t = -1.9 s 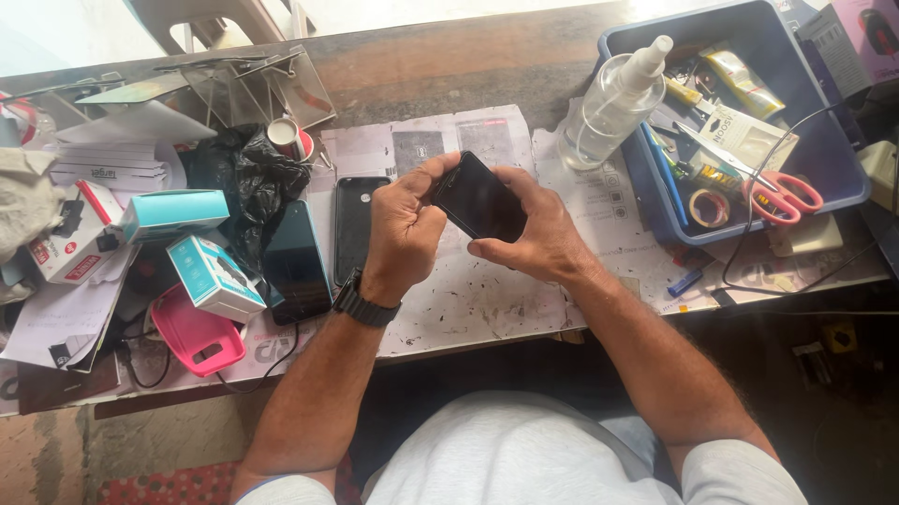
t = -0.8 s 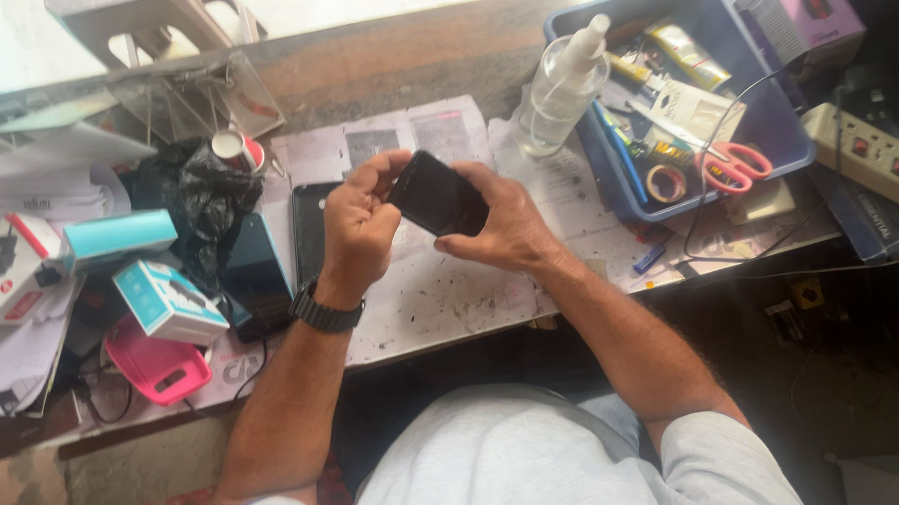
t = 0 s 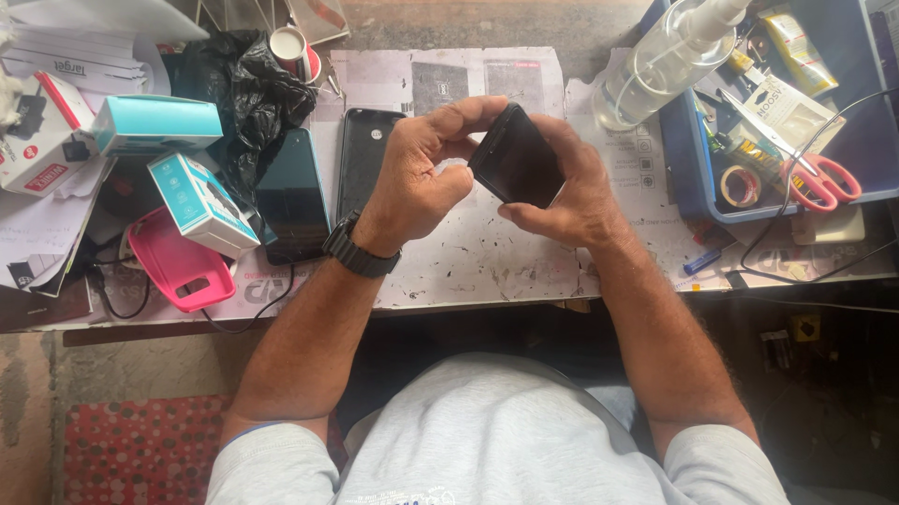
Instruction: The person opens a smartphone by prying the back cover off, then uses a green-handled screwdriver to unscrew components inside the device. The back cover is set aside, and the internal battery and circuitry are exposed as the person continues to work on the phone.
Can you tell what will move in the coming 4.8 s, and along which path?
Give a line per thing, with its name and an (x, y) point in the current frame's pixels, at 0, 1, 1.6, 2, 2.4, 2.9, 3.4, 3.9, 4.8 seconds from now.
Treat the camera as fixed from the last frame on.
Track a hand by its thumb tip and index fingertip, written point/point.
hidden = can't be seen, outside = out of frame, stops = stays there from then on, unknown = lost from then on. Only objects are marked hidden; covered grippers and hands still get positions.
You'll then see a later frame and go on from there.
black smartphone body: (517, 159) (563, 169) (560, 154) (558, 136) (548, 120) (553, 112) (553, 113) (537, 85) (545, 116)
left hand: (456, 174)/(502, 105) (507, 176)/(552, 110) (501, 155)/(544, 92) (533, 144)/(540, 45) (519, 124)/(529, 42) (508, 119)/(537, 42) (501, 117)/(538, 45) (487, 94)/(516, 34) (494, 114)/(530, 63)
right hand: (492, 209)/(506, 112) (560, 219)/(566, 122) (560, 210)/(557, 112) (561, 182)/(544, 101) (552, 154)/(535, 89) (535, 165)/(552, 69) (530, 170)/(553, 61) (493, 132)/outside (517, 156)/(557, 25)

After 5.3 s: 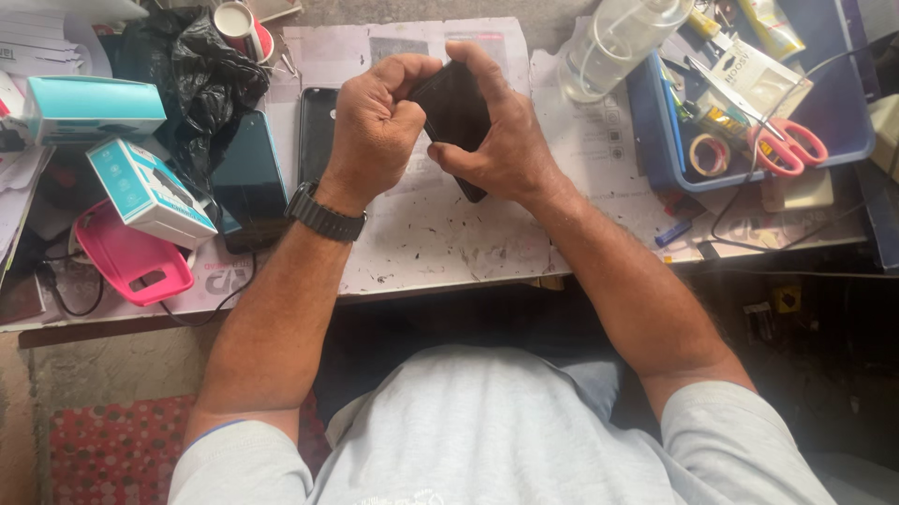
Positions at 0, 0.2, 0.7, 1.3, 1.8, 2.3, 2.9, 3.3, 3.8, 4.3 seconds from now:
black smartphone body: (452, 112) (452, 111) (480, 63) (477, 60) (486, 93) (492, 91) (489, 92) (485, 93) stops
left hand: (417, 96)/(453, 55) (417, 90)/(453, 47) (449, 122)/(471, 67) (448, 120)/(463, 66) (457, 127)/(482, 67) (461, 130)/(492, 83) (462, 132)/(487, 91) stops
right hand: (418, 142)/(435, 17) (414, 141)/(433, 18) (456, 55)/outside (438, 47)/outside (474, 43)/(479, 39) (486, 41)/(492, 44) (479, 44)/(486, 46) (473, 46)/(486, 40) (465, 44)/(482, 31) (474, 44)/(482, 45)

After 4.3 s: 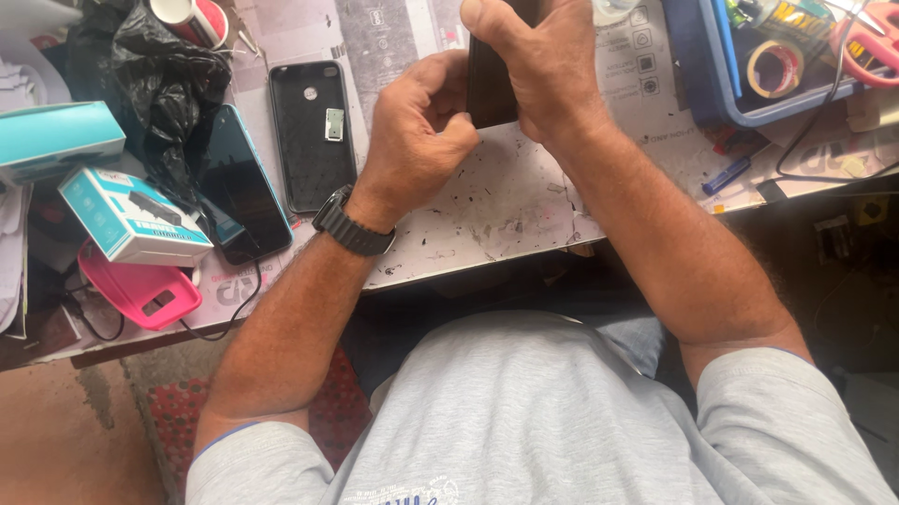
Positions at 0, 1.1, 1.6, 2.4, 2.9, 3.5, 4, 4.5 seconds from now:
black smartphone body: (492, 73) (499, 68) (500, 59) (500, 45) (497, 39) (473, 44) (425, 82) (424, 78)
black phone back cover: hidden hidden hidden (484, 37) (481, 31) (460, 43) (414, 83) (413, 80)
left hand: (464, 121)/(487, 60) (466, 115)/(480, 59) (463, 112)/(478, 48) (476, 105)/(476, 26) (473, 99)/(477, 23) (430, 90)/(417, 3) (384, 41)/outside (385, 39)/outside
right hand: (467, 5)/(479, 2) outside outside outside outside outside (382, 88)/outside (381, 93)/outside

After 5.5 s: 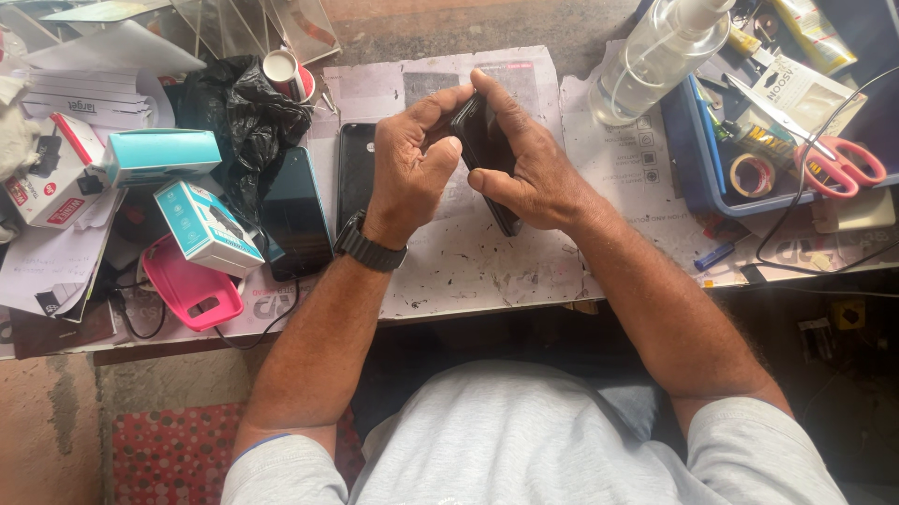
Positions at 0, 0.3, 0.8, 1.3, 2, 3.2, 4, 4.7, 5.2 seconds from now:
black smartphone body: (486, 147) (487, 148) (490, 148) (489, 153) (501, 191) (493, 186) (511, 165) (528, 153) (527, 165)
left hand: (449, 147)/(465, 90) (444, 149)/(465, 92) (448, 144)/(471, 96) (446, 148)/(478, 102) (468, 191)/(501, 137) (466, 146)/(469, 111) (462, 140)/(474, 108) (454, 125)/(459, 109) (438, 115)/(455, 141)
right hand: (465, 171)/(478, 69) (482, 180)/(482, 70) (481, 181)/(486, 71) (484, 185)/(492, 71) (511, 229)/(496, 137) (484, 169)/(464, 90) (514, 148)/(470, 95) (550, 141)/(484, 93) (538, 154)/(480, 91)

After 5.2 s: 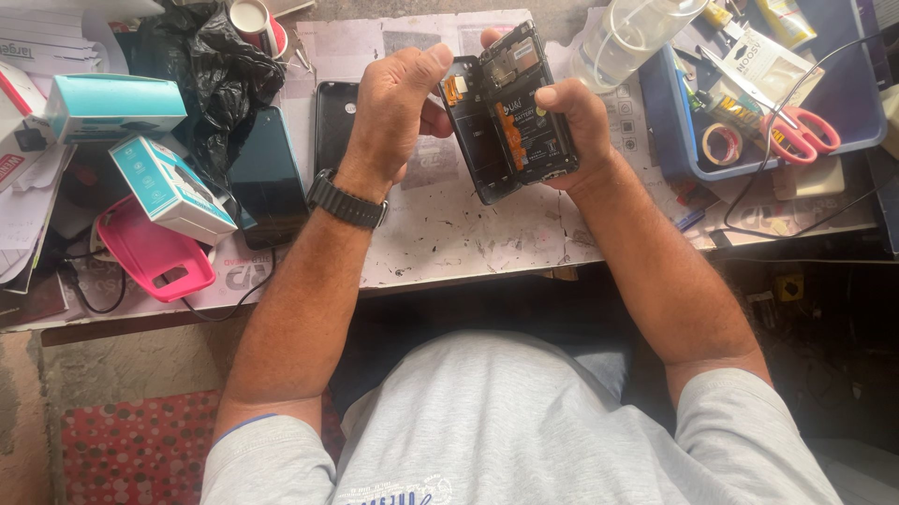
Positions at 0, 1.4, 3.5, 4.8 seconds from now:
black smartphone body: (528, 104) (524, 123) (605, 189) (532, 154)
black phone back cover: (473, 129) (437, 102) hidden (452, 143)
left hand: (441, 48)/(454, 81) (416, 76)/(430, 45) unknown
right hand: (542, 89)/(480, 29) (510, 126)/(497, 80) (620, 150)/(566, 139) (559, 144)/(553, 89)

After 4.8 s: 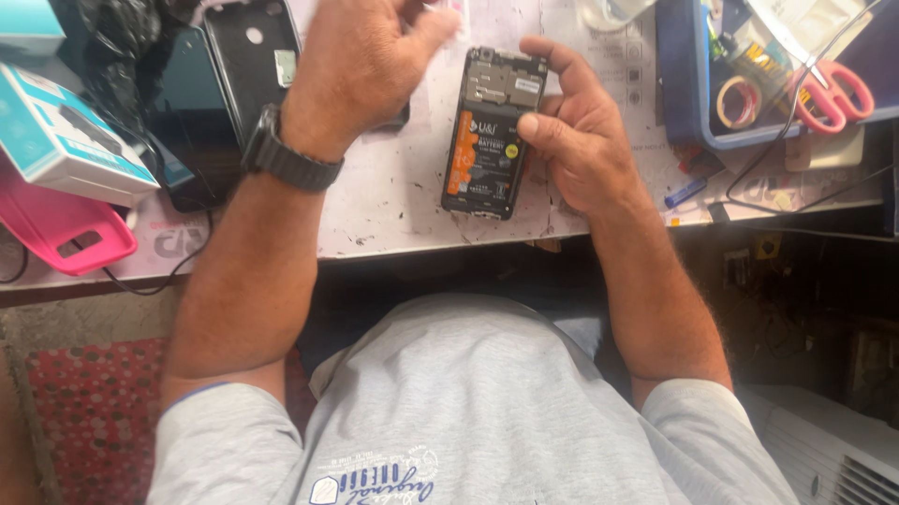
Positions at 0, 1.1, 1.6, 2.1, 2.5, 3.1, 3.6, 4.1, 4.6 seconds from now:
black smartphone body: (492, 133) (491, 138) (480, 140) (457, 121) (449, 99) (448, 106) (436, 109) (432, 109) (423, 111)
right hand: (527, 120)/(527, 43) (521, 124)/(526, 50) (508, 121)/(517, 54) (481, 110)/(494, 56) (471, 99)/(488, 42) (484, 87)/(495, 55) (517, 40)/(520, 44) (470, 97)/(477, 49) (467, 100)/(468, 54)

